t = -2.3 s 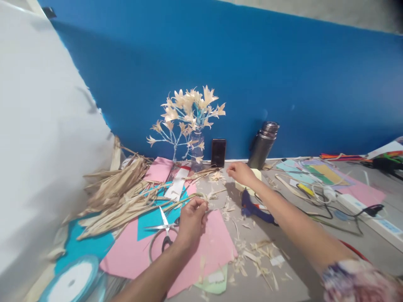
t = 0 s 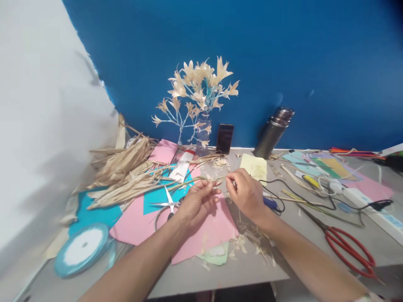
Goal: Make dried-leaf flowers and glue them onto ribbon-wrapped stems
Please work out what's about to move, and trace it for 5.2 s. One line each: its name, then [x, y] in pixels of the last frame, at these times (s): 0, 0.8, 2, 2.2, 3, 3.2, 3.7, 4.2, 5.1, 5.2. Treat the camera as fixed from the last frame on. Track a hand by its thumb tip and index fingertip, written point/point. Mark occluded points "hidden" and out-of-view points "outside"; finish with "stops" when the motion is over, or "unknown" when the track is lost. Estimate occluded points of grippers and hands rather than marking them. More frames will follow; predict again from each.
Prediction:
small dried-leaf flower: [212, 182] [215, 182] [221, 186] [220, 185] [220, 187] [220, 186] [220, 186] [220, 188] [216, 182] [216, 180]
dried-leaf petal: [230, 180] [221, 187] [231, 185] [226, 187] [222, 187] [223, 187] [223, 190] [224, 192] hidden hidden
left hand: [215, 184]/[210, 186] [219, 187]/[216, 191] [222, 192]/[218, 197] [222, 192]/[218, 198] [224, 195]/[221, 197] [225, 196]/[221, 196] [222, 193]/[220, 197] [219, 191]/[219, 194] [220, 188]/[214, 190] [220, 187]/[213, 188]
right hand: [230, 178]/[228, 181] [223, 185]/[222, 189] [236, 181]/[234, 184] [231, 186]/[230, 189] [227, 187]/[224, 189] [227, 187]/[224, 190] [227, 189]/[224, 191] [230, 191]/[229, 189] [227, 188]/[222, 189] [225, 190]/[219, 189]

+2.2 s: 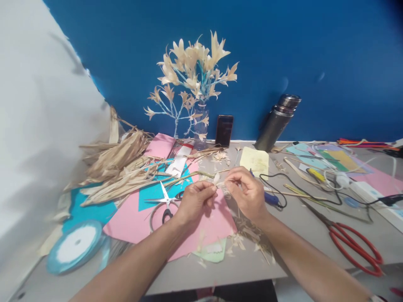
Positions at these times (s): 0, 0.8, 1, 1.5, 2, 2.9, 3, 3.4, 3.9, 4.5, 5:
small dried-leaf flower: [217, 180] [217, 183] [217, 182] [217, 182] [216, 184] [213, 177] [212, 176] [213, 175] [239, 171] [239, 173] [240, 183]
blue hot glue gun: [268, 197] [268, 197] [268, 197] [268, 197] [268, 197] [268, 197] [268, 197] [268, 197] [260, 187] [274, 178] [293, 189]
left hand: [218, 188]/[215, 195] [221, 192]/[218, 193] [221, 192]/[218, 192] [219, 190]/[217, 193] [216, 187]/[215, 191] [216, 184]/[211, 186] [216, 183]/[209, 185] [217, 182]/[207, 184] [245, 181]/[231, 179] [242, 180]/[230, 178] [240, 181]/[236, 182]
right hand: [228, 182]/[227, 185] [224, 182]/[221, 186] [224, 183]/[221, 186] [224, 185]/[220, 187] [227, 187]/[226, 186] [224, 185]/[219, 185] [222, 186]/[215, 185] [244, 182]/[240, 180] [258, 195]/[261, 188] [268, 184]/[265, 179] [293, 198]/[268, 195]

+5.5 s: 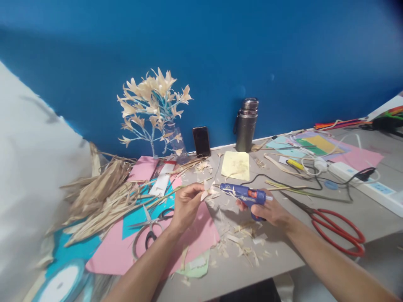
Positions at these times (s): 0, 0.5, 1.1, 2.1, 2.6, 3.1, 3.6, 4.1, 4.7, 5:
small dried-leaf flower: [210, 193] [209, 193] [209, 193] [208, 192] [206, 189] [205, 186] [205, 188] [208, 192] stops
blue hot glue gun: [246, 195] [246, 192] [247, 192] [244, 192] [235, 193] [251, 202] stops
left hand: [210, 192]/[207, 194] [211, 193]/[208, 194] [210, 193]/[207, 193] [211, 193]/[207, 194] [209, 191]/[204, 194] [209, 195]/[204, 196] [208, 193]/[204, 195] [214, 197]/[212, 199] stops
right hand: [251, 208]/[242, 211] [250, 207]/[240, 206] [252, 205]/[242, 206] [247, 204]/[240, 205] [235, 200]/[239, 197] [226, 193]/[224, 195] [215, 188]/[215, 192] [213, 184]/[213, 186] [213, 187]/[212, 190] [212, 189]/[212, 191]

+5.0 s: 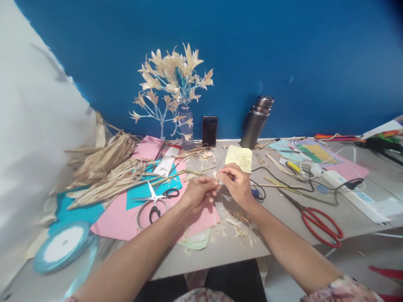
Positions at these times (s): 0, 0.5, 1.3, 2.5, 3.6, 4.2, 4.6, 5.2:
left hand: [221, 184]/[217, 185] [218, 184]/[216, 185] [215, 180]/[213, 181] [217, 180]/[216, 183] [213, 183]/[213, 183] [216, 180]/[214, 182] [215, 182]/[213, 183] [215, 179]/[211, 180]

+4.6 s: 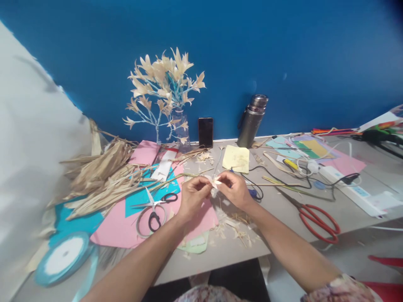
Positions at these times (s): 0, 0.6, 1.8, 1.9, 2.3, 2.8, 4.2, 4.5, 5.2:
right hand: [216, 184]/[218, 185] [215, 184]/[216, 183] [213, 184]/[212, 187] [213, 184]/[212, 187] [214, 184]/[215, 187] [216, 181]/[217, 184] [220, 176]/[221, 183] stops

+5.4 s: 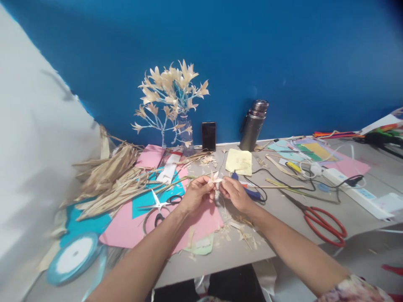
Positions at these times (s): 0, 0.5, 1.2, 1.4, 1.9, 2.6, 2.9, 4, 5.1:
small dried-leaf flower: [215, 180] [218, 184] [218, 183] [217, 179] [206, 170] [178, 170] [178, 171] [181, 173] [177, 171]
left hand: [215, 184]/[212, 188] [217, 185]/[215, 189] [218, 185]/[216, 189] [216, 183]/[213, 188] [208, 173]/[204, 179] [177, 174]/[173, 180] [176, 175]/[172, 182] [180, 178]/[176, 184] [179, 176]/[175, 181]
right hand: [221, 180]/[225, 193] [226, 175]/[221, 181] [222, 181]/[223, 186] [225, 178]/[223, 181] [224, 179]/[223, 181] [214, 157]/[213, 157] [212, 161]/[210, 157] [214, 160]/[212, 161] [210, 152]/[205, 153]

